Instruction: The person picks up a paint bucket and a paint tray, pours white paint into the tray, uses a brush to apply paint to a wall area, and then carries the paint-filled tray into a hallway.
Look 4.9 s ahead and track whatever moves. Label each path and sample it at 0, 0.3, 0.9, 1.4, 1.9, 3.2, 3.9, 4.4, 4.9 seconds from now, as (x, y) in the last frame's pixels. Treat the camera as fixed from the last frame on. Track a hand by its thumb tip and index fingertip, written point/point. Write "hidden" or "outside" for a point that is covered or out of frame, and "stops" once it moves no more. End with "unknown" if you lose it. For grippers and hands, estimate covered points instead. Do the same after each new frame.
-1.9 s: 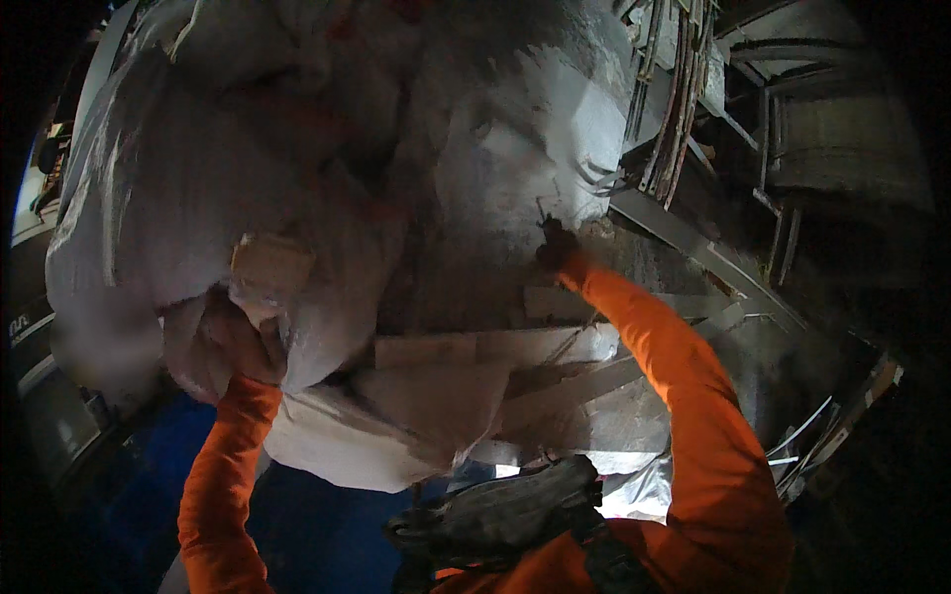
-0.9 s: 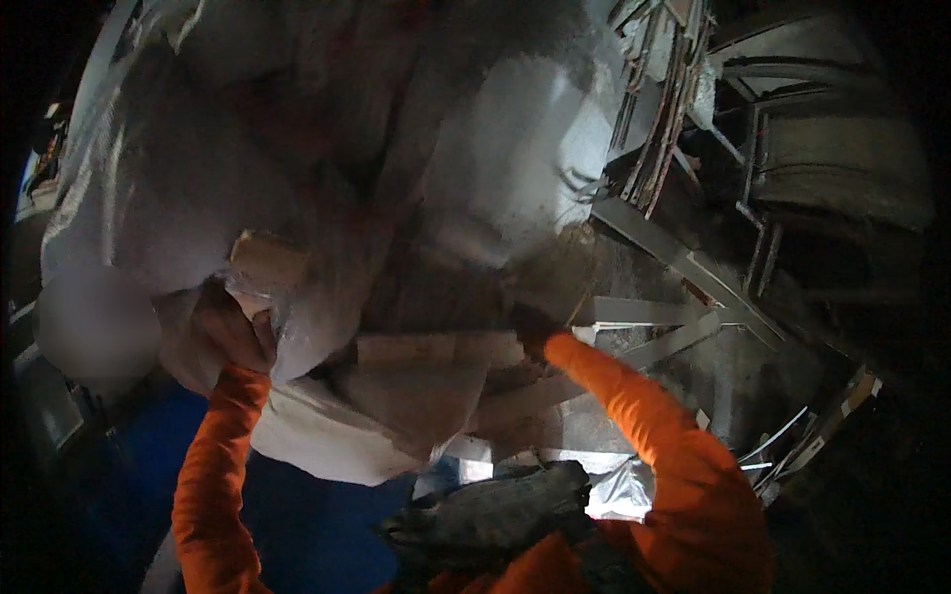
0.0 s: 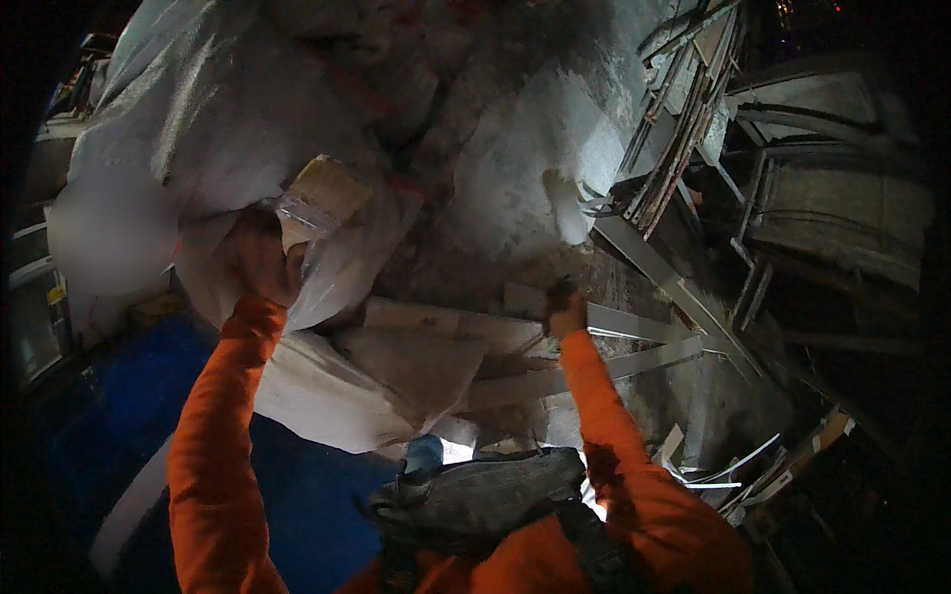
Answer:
paint roller with white sleeve: (565, 230) (494, 250) (566, 124) (477, 268) (531, 177) (552, 104) (508, 244) (575, 115) (465, 253)
right hand: (544, 304)/(547, 288) (476, 317)/(479, 296) (554, 171)/(560, 181) (478, 346)/(479, 337) (533, 216)/(544, 209) (539, 163)/(554, 174) (523, 316)/(505, 292) (550, 176)/(557, 187) (467, 333)/(474, 327)

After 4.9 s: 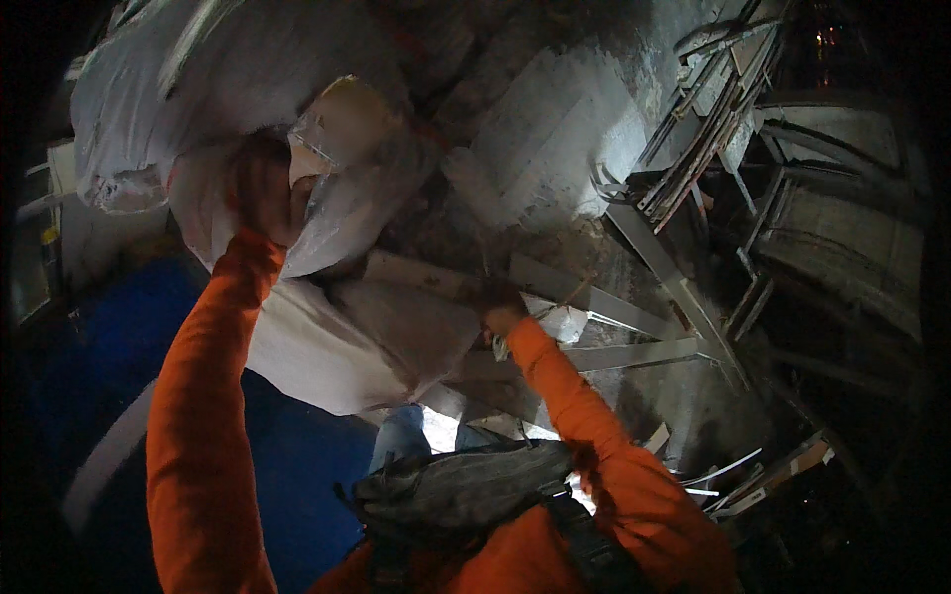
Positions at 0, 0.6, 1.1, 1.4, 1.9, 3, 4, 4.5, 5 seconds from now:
paint roller with white sleeve: (478, 215) (589, 65) (547, 216) (519, 205) (588, 91) (583, 53) (550, 174) (602, 92) (480, 217)
right hand: (470, 299)/(477, 294) (567, 119)/(571, 127) (529, 280)/(529, 275) (497, 270)/(501, 248) (587, 134)/(575, 152) (578, 88)/(576, 111) (538, 236)/(544, 221) (602, 152)/(593, 176) (498, 305)/(496, 289)

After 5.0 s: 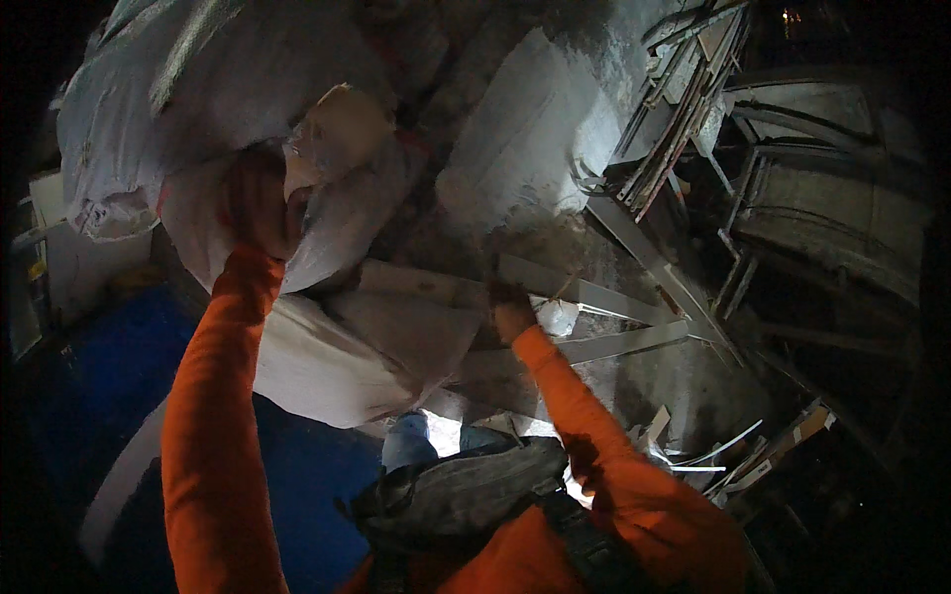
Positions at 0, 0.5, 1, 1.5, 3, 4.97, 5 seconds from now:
paint roller with white sleeve: (468, 220) (549, 64) (514, 217) (518, 88) (582, 144) (503, 509) (504, 508)
wide paint brush: (330, 140) (336, 146) (333, 143) (336, 156) (341, 137) (517, 307) (516, 306)
left hand: (307, 185)/(285, 153) (307, 191)/(284, 157) (307, 187)/(283, 154) (308, 197)/(285, 165) (319, 180)/(300, 147) (520, 294)/(517, 282) (519, 293)/(518, 283)
right hand: (492, 304)/(489, 289) (559, 110)/(551, 137) (514, 266)/(524, 252) (521, 135)/(529, 158) (579, 232)/(584, 235) (470, 541)/(455, 544) (472, 540)/(457, 543)

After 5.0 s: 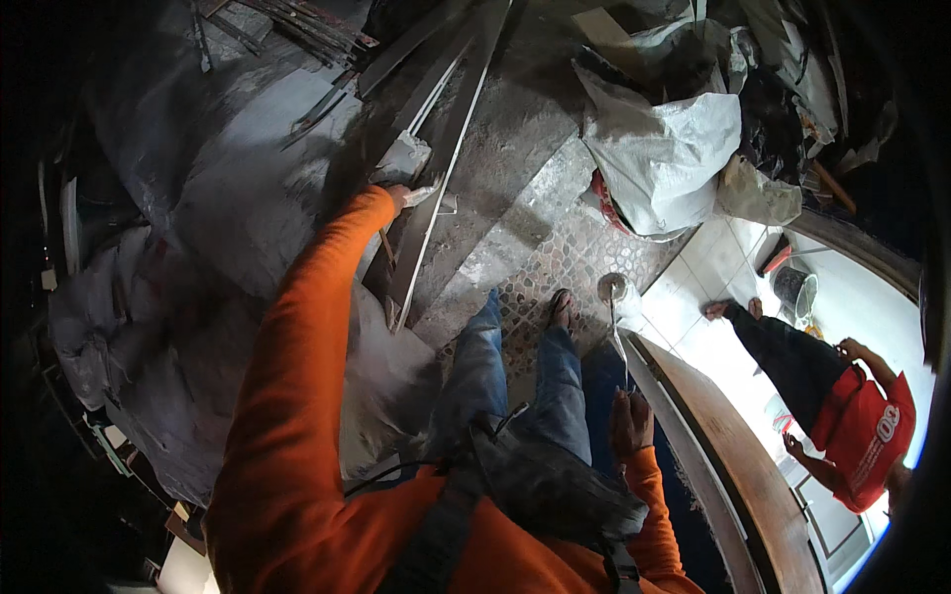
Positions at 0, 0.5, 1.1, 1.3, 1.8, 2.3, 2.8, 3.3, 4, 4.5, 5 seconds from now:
paint roller with white sleeve: (618, 318) (593, 296) (573, 306) (575, 297) (540, 249) (581, 210) (531, 167) (573, 128) (599, 148) (680, 247) (737, 306)
wide paint brush: (425, 195) (381, 200) (419, 231) (416, 246) (329, 247) (295, 301) (290, 265) (286, 229) (292, 257) hidden (346, 75)
left hand: (404, 194)/(400, 190) (359, 218)/(364, 225) (392, 245)/(385, 248) (385, 257)/(377, 252) (306, 294)/(299, 289) (275, 308)/(274, 308) (286, 289)/(283, 290) (270, 251)/(272, 235) (266, 268)/(270, 255) (91, 75)/(108, 68) (348, 82)/(341, 91)
right hand: (621, 394)/(620, 409) (599, 380)/(599, 397) (578, 387)/(578, 407) (581, 383)/(579, 399) (550, 336)/(549, 337) (645, 298)/(647, 297) (544, 267)/(545, 286) (569, 225)/(570, 238) (592, 305)/(591, 277) (641, 407)/(631, 425) (673, 449)/(659, 441)

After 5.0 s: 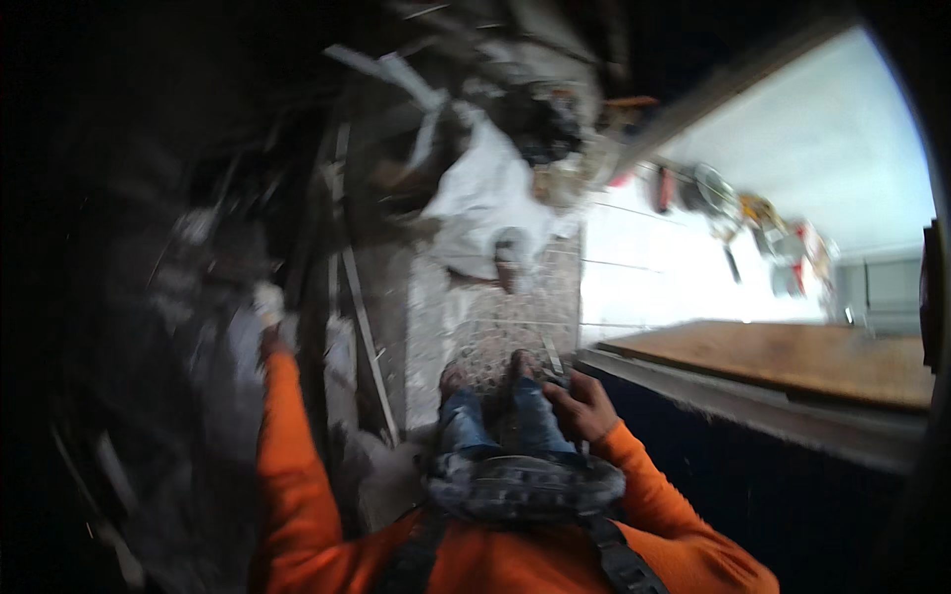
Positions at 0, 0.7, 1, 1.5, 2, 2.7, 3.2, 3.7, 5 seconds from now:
paint roller with white sleeve: (516, 282) (673, 182) (729, 188) (780, 204) (793, 206) (763, 216) (777, 244) (775, 258) (791, 264)
wide paint brush: (267, 306) (412, 217) (657, 198) (760, 190) (780, 191) (763, 210) (783, 237) (787, 257) (795, 260)
white rectangular paint tray: hidden (740, 254) (740, 254) (740, 254) (740, 254) (740, 254) (740, 254) (740, 254) (797, 320)
left hand: (271, 310)/(271, 317) (417, 244)/(417, 251) (658, 205)/(659, 214) (766, 206)/(754, 210) (778, 210)/(776, 206) (764, 217)/(762, 212) (790, 251)/(785, 244) (793, 272)/(793, 269) (798, 275)/(799, 273)
right hand: (549, 389)/(547, 392) (674, 240)/(661, 253) (725, 222)/(714, 237) (781, 216)/(765, 217) (804, 217)/(794, 219) (793, 333)/(790, 335) (779, 309)/(777, 309) (752, 271)/(747, 277) (793, 341)/(791, 344)

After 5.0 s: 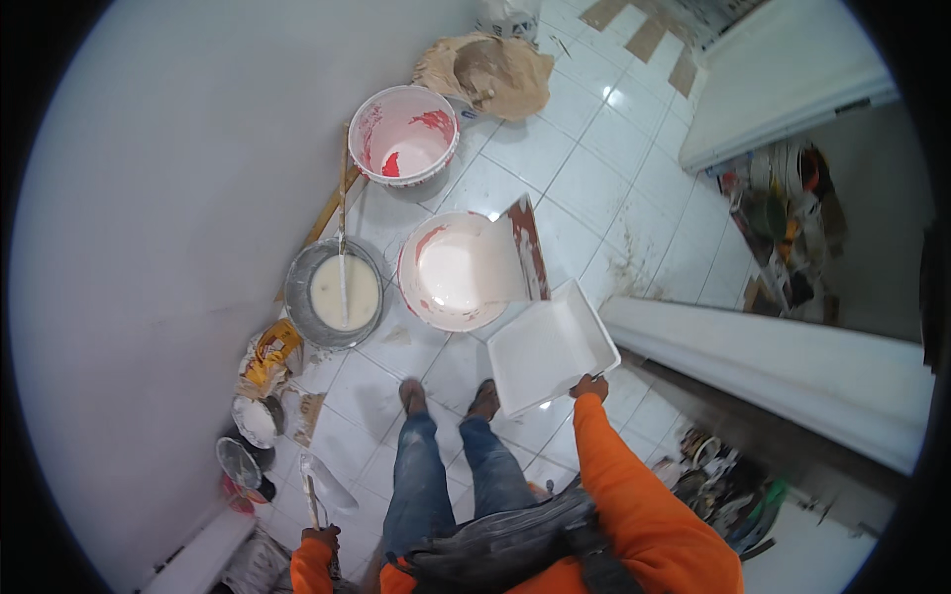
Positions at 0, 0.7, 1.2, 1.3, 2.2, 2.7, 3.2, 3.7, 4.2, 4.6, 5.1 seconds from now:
paint roller with white sleeve: (327, 489) (381, 421) (462, 448) (467, 451) (373, 378) (423, 360) (395, 344) (362, 350) (332, 376) (345, 353) (346, 297)
wide paint brush: (314, 505) (373, 459) (456, 480) (464, 488) (385, 411) (444, 377) (423, 369) (376, 381) (347, 404) (358, 377) (356, 322)
white rectangular paint tray: (550, 349) (547, 184) (509, 179) stops
red-handled paint bucket with a board in it: (456, 272) (456, 272) (456, 272) (456, 272) (450, 268) (459, 270) (450, 258) (426, 255) (383, 256) (366, 217) (398, 181)
left hand: (339, 528)/(332, 532) (420, 459)/(416, 470) (511, 476)/(511, 485) (517, 479)/(520, 486) (413, 384)/(416, 387) (471, 340)/(474, 346) (456, 346)/(458, 349) (413, 368)/(413, 367) (384, 391)/(384, 392) (394, 367)/(395, 363) (394, 310)/(391, 313)
right hand: (587, 375)/(589, 376) (593, 201)/(593, 205) (549, 214)/(546, 212) (534, 254)/(531, 248) (544, 294)/(530, 305) (557, 296)/(553, 289) (495, 339)/(492, 327) (487, 307)/(506, 314) (445, 285)/(452, 302) (400, 250)/(400, 263) (426, 213)/(427, 226)

